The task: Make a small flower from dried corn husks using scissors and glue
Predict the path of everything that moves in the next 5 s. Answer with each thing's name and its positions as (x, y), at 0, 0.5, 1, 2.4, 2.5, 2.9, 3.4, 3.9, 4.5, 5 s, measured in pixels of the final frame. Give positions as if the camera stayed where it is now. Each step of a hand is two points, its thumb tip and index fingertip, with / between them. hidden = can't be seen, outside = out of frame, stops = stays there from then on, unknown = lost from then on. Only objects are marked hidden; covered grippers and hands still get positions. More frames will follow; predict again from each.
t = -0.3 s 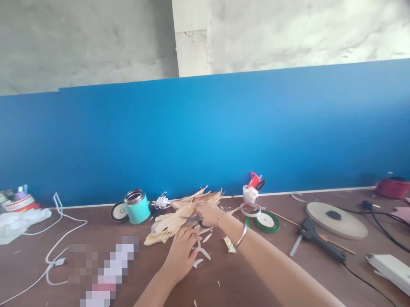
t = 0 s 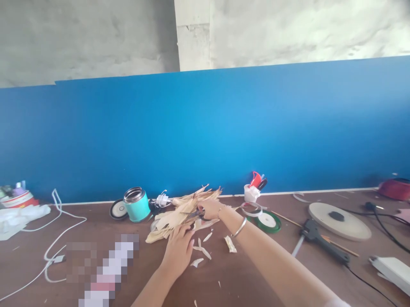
left hand: (190, 239)/(197, 232) (193, 245)/(205, 244) (195, 234)/(197, 235) (203, 239)/(204, 242) (203, 239)/(205, 242) (202, 237)/(205, 243) (202, 237)/(204, 244) (203, 237)/(204, 230) (195, 236)/(197, 241) (205, 236)/(206, 244)
right hand: (205, 219)/(200, 213) (207, 220)/(200, 212) (204, 219)/(203, 217) (213, 236)/(209, 239) (213, 237)/(209, 239) (213, 236)/(208, 239) (216, 233)/(213, 236) (215, 234)/(211, 235) (216, 233)/(211, 236) (212, 235)/(209, 239)

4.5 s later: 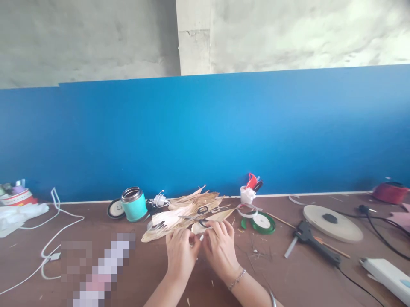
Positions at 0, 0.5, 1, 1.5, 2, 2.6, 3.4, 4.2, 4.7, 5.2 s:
narrow cut husk petal: (196, 253) (196, 253) (196, 253) (196, 253) (196, 253) (196, 253) (196, 253) (196, 253) (199, 248) (201, 244)
left hand: (190, 236)/(192, 241) (200, 236)/(200, 244) (187, 234)/(192, 238) (192, 241)/(199, 233) (197, 240)/(200, 242) (196, 239)/(197, 244) (193, 235)/(195, 234) (185, 234)/(189, 240) (189, 237)/(193, 236) (196, 245)/(197, 250)
right hand: (210, 232)/(206, 236) (207, 235)/(203, 238) (207, 238)/(203, 240) (209, 236)/(207, 240) (207, 237)/(205, 242) (207, 236)/(205, 243) (209, 236)/(206, 240) (212, 236)/(208, 237) (203, 248)/(201, 251) (208, 243)/(206, 248)

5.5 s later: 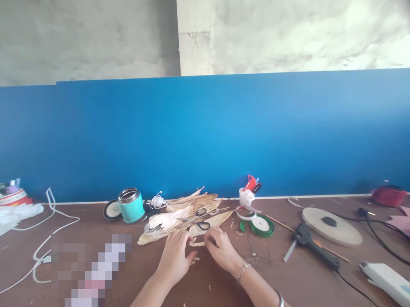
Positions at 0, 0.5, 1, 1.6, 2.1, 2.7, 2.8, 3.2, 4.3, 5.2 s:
left hand: (192, 250)/(193, 245) (193, 242)/(196, 247) (189, 242)/(192, 248) (194, 240)/(195, 246) (188, 238)/(190, 244) (188, 241)/(193, 244) (189, 244)/(193, 244) (190, 250)/(198, 244) (178, 237)/(181, 244) (182, 237)/(184, 242)
right hand: (209, 240)/(207, 246) (204, 243)/(200, 245) (214, 233)/(213, 240) (206, 236)/(203, 242) (200, 257)/(199, 257) (205, 249)/(202, 251) (204, 248)/(203, 250) (207, 246)/(204, 250) (213, 234)/(210, 239) (209, 238)/(206, 244)

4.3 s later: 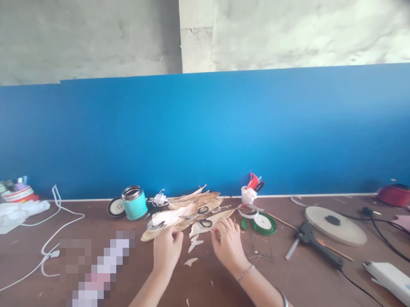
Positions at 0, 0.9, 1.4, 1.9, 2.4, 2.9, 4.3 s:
small cut husk petal: (191, 261) (191, 261) (193, 259) (196, 243) (198, 240) (200, 240) hidden
left hand: (181, 233)/(184, 241) (184, 233)/(187, 238) (190, 260)/(190, 258) (197, 244)/(196, 247) (197, 235)/(197, 243) (196, 238)/(199, 242) (195, 237)/(198, 239)
right hand: (215, 231)/(212, 236) (211, 235)/(208, 240) (210, 237)/(210, 243) (205, 245)/(199, 246) (207, 241)/(201, 240) (207, 237)/(203, 241) (207, 237)/(206, 243)

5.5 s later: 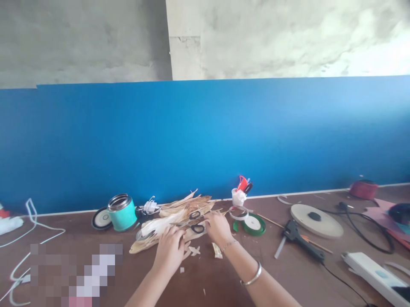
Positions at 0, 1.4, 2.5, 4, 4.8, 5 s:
large pale corn husk: (163, 223) (170, 210) (178, 215) (165, 226) (161, 226) (161, 226)
thin corn husk strip: hidden hidden hidden (168, 207) (195, 222) (200, 216)
left hand: (181, 237)/(187, 236) (163, 214)/(165, 216) (188, 219)/(187, 220) (180, 210)/(180, 218) (200, 230)/(200, 239) (198, 229)/(202, 237)
right hand: (209, 222)/(204, 222) (202, 228)/(197, 224) (193, 228)/(194, 235) (197, 221)/(200, 231) (194, 223)/(196, 229) (195, 221)/(202, 228)

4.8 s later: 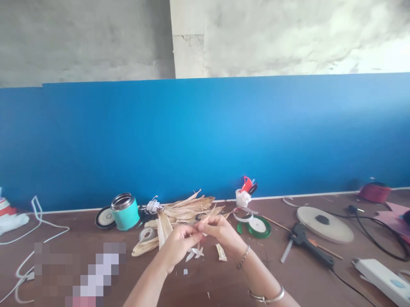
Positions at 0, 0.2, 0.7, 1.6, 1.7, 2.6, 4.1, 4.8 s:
thin corn husk strip: (199, 224) (204, 218) (205, 228) (227, 219) (216, 215) (207, 216) (198, 224) (206, 227)
left hand: (204, 232)/(204, 242) (202, 231)/(206, 240) (204, 232)/(203, 242) (203, 227)/(201, 217) (216, 229)/(210, 227) (200, 221)/(198, 233) (196, 228)/(199, 234) (203, 228)/(209, 226)
right hand: (198, 226)/(200, 232) (199, 224)/(206, 231) (202, 223)/(208, 230) (228, 210)/(235, 221) (213, 215)/(222, 223) (214, 208)/(210, 212) (198, 222)/(206, 230) (205, 224)/(207, 233)

